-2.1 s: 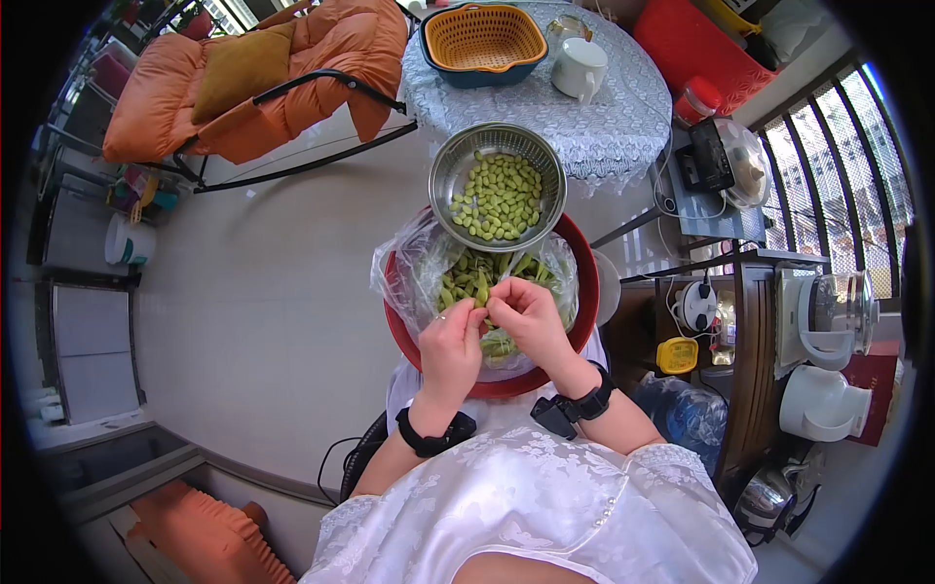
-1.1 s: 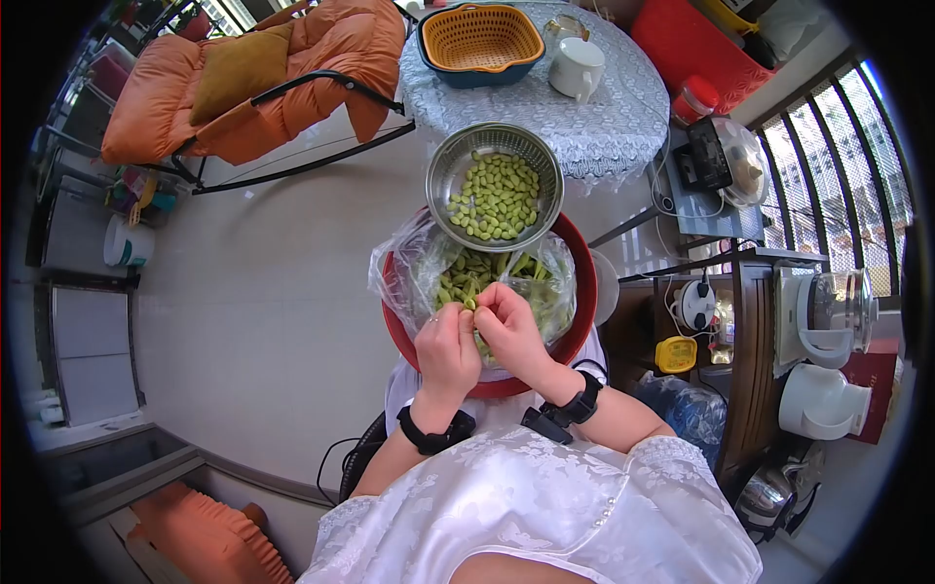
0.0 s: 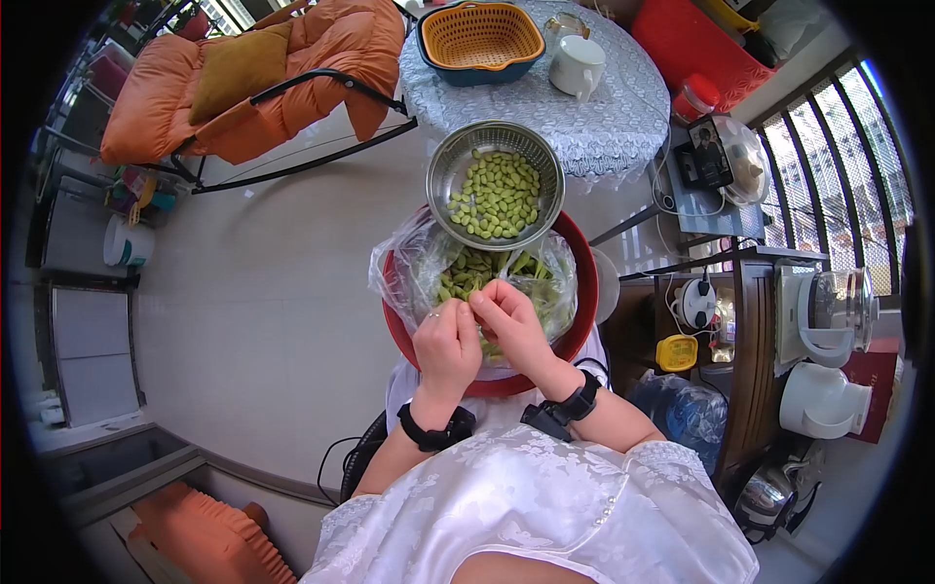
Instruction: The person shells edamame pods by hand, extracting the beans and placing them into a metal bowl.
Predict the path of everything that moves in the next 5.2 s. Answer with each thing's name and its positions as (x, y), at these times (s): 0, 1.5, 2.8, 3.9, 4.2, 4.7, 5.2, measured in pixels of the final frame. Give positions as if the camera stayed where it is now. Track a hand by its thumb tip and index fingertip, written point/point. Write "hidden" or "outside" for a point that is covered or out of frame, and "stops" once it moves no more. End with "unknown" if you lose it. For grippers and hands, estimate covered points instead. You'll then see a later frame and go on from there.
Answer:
green edamame pod: (467, 298) hidden (457, 304) (516, 311) (639, 272) hidden hidden
left hand: (465, 305)/(467, 316) (463, 301)/(460, 322) (445, 300)/(454, 316) (491, 319)/(489, 320) (443, 299)/(439, 295) (439, 317)/(455, 299) (451, 306)/(455, 289)
right hand: (473, 297)/(478, 308) (497, 260)/(502, 254) (466, 318)/(470, 306) (540, 305)/(543, 300) (650, 274)/(654, 273) (625, 283)/(631, 273) (559, 300)/(560, 294)

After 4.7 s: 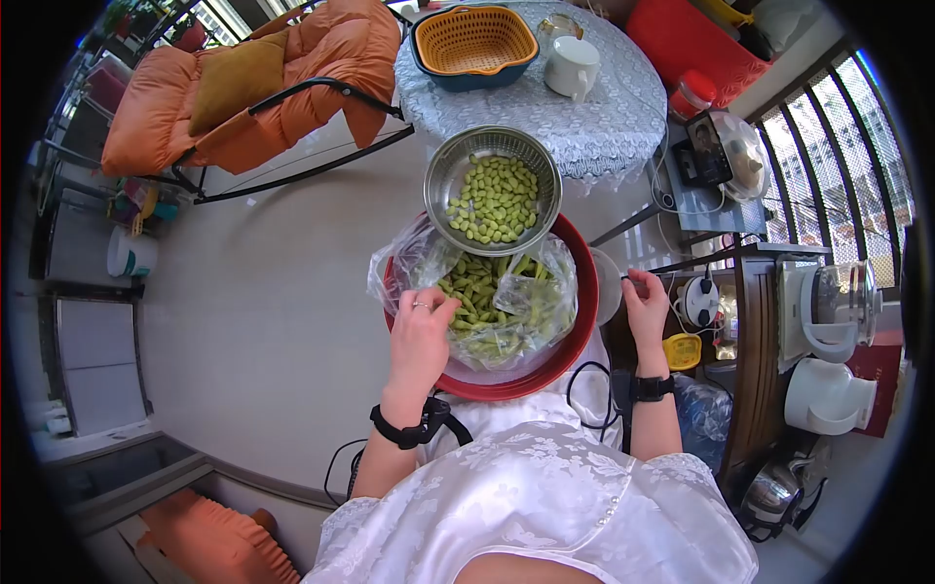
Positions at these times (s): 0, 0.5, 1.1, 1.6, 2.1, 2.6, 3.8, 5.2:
left hand: (440, 323)/(455, 305) (451, 312)/(454, 295) (453, 312)/(457, 301) (472, 332)/(472, 323) (481, 328)/(476, 311) (478, 323)/(477, 307) (484, 335)/(480, 315) (476, 331)/(470, 313)
right hand: (626, 283)/(632, 273) (557, 304)/(558, 298) (502, 335)/(499, 327) (495, 312)/(496, 302) (498, 308)/(491, 314) (494, 318)/(495, 305) (493, 325)/(500, 327) (490, 320)/(489, 324)

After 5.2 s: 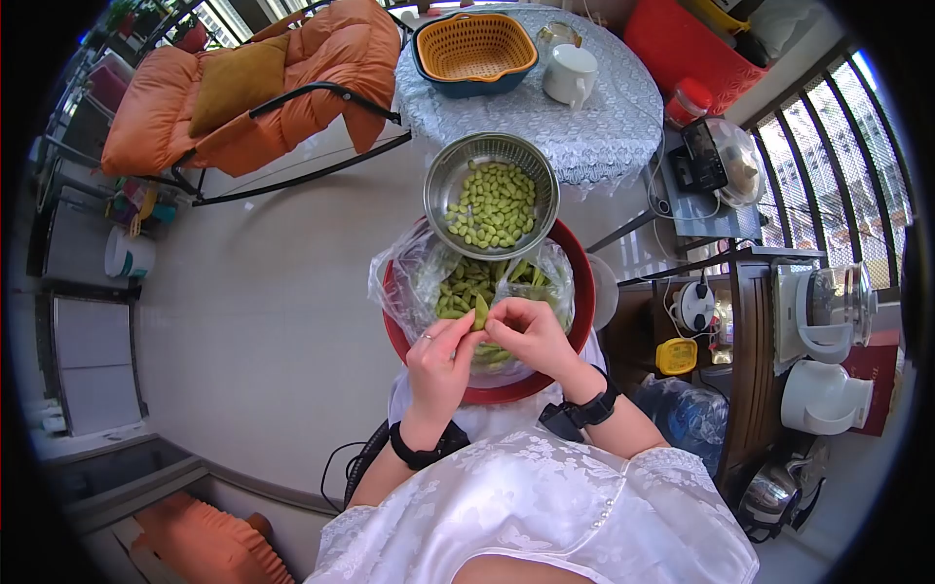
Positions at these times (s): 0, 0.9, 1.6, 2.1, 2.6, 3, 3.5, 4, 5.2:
green edamame pod: (481, 312) (486, 304) (472, 317) (461, 321) (449, 304) (489, 305) (485, 320) (468, 313) (479, 318)
left hand: (475, 333)/(469, 315) (473, 323)/(474, 304) (455, 306)/(459, 315) (450, 303)/(448, 325) (447, 306)/(451, 325) (478, 317)/(477, 304) (463, 312)/(478, 313) (453, 309)/(467, 305) (451, 312)/(465, 304)
right hand: (489, 323)/(488, 327) (482, 318)/(488, 325) (472, 329)/(480, 330) (471, 333)/(475, 323) (502, 263)/(507, 248) (496, 317)/(501, 316) (498, 329)/(497, 332) (494, 320)/(496, 309) (508, 239)/(517, 210)

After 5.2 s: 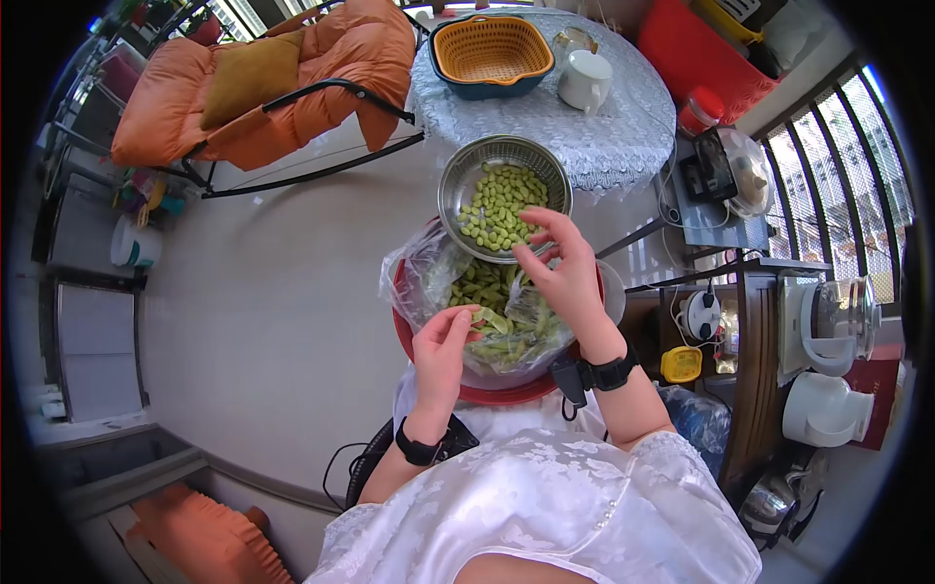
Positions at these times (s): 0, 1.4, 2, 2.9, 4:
left hand: (462, 313)/(476, 306) (491, 365)/(492, 352) (485, 344)/(490, 335) (493, 336)/(487, 326) (495, 341)/(490, 329)
right hand: (522, 242)/(531, 213) (623, 288)/(627, 274) (549, 311)/(545, 302) (509, 331)/(506, 322) (506, 327)/(512, 330)

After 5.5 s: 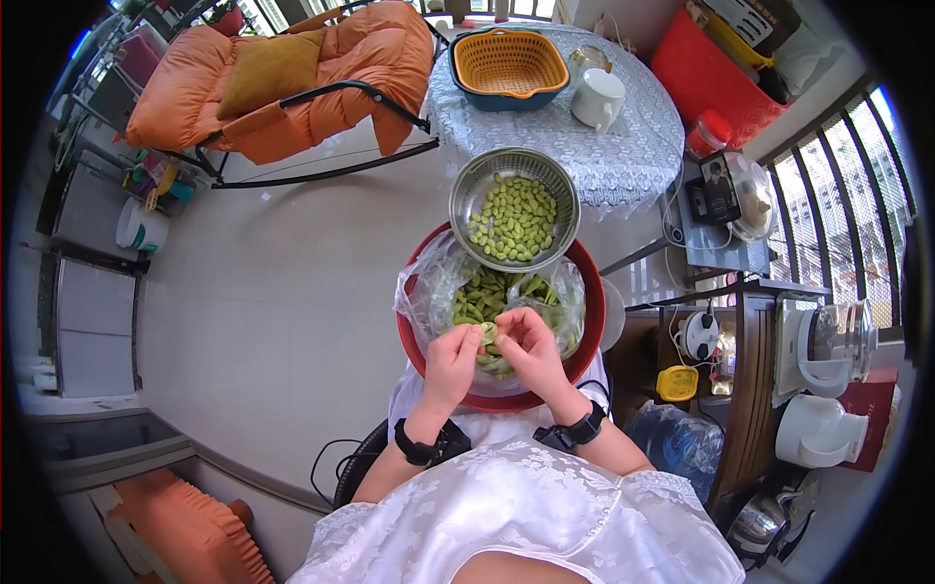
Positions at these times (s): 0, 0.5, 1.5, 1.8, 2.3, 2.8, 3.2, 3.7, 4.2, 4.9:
green edamame pod: (486, 334) (485, 332) (502, 341) (505, 343) (500, 337) (636, 286) hidden hidden hidden hidden
left hand: (477, 327)/(484, 339) (482, 333)/(483, 341) (498, 345)/(493, 352) (502, 349)/(496, 355) (499, 347)/(495, 345) (480, 337)/(478, 332) (481, 344)/(480, 333) (488, 344)/(491, 334) (502, 345)/(501, 326) (507, 352)/(503, 336)
right hand: (495, 337)/(499, 324) (494, 341)/(493, 324) (549, 264)/(554, 246) (545, 230)/(555, 194) (507, 342)/(502, 324) (647, 285)/(647, 277) (644, 309)/(644, 303) (615, 300)/(613, 293) (521, 339)/(517, 330) (520, 346)/(519, 340)

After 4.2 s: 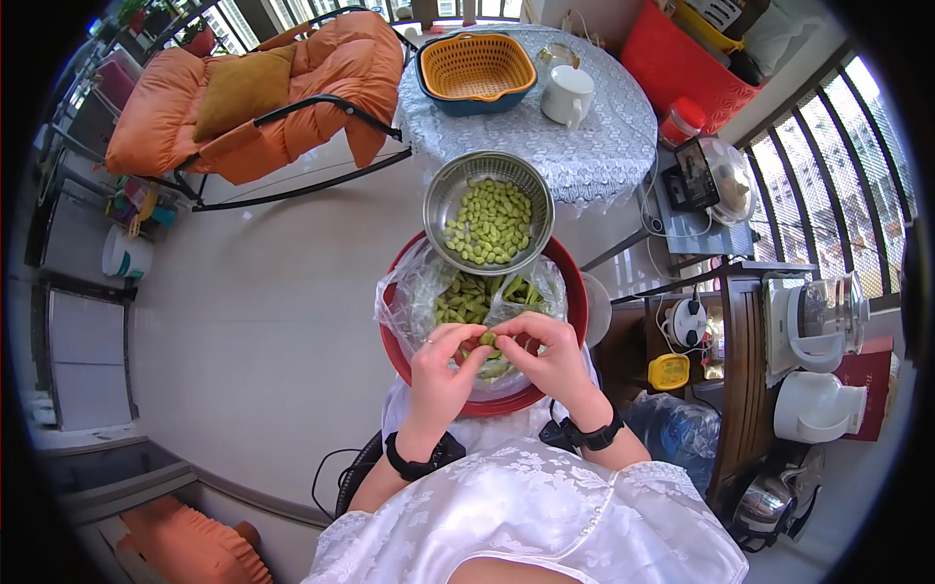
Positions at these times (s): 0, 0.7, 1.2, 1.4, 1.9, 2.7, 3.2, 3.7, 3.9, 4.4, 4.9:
right hand: (503, 341)/(498, 333) (503, 348)/(501, 342) (503, 353)/(505, 350) (502, 353)/(506, 354) (494, 351)/(496, 353) (497, 342)/(496, 341) (494, 345)/(495, 340) (494, 346)/(495, 344) (493, 348)/(494, 347) stops

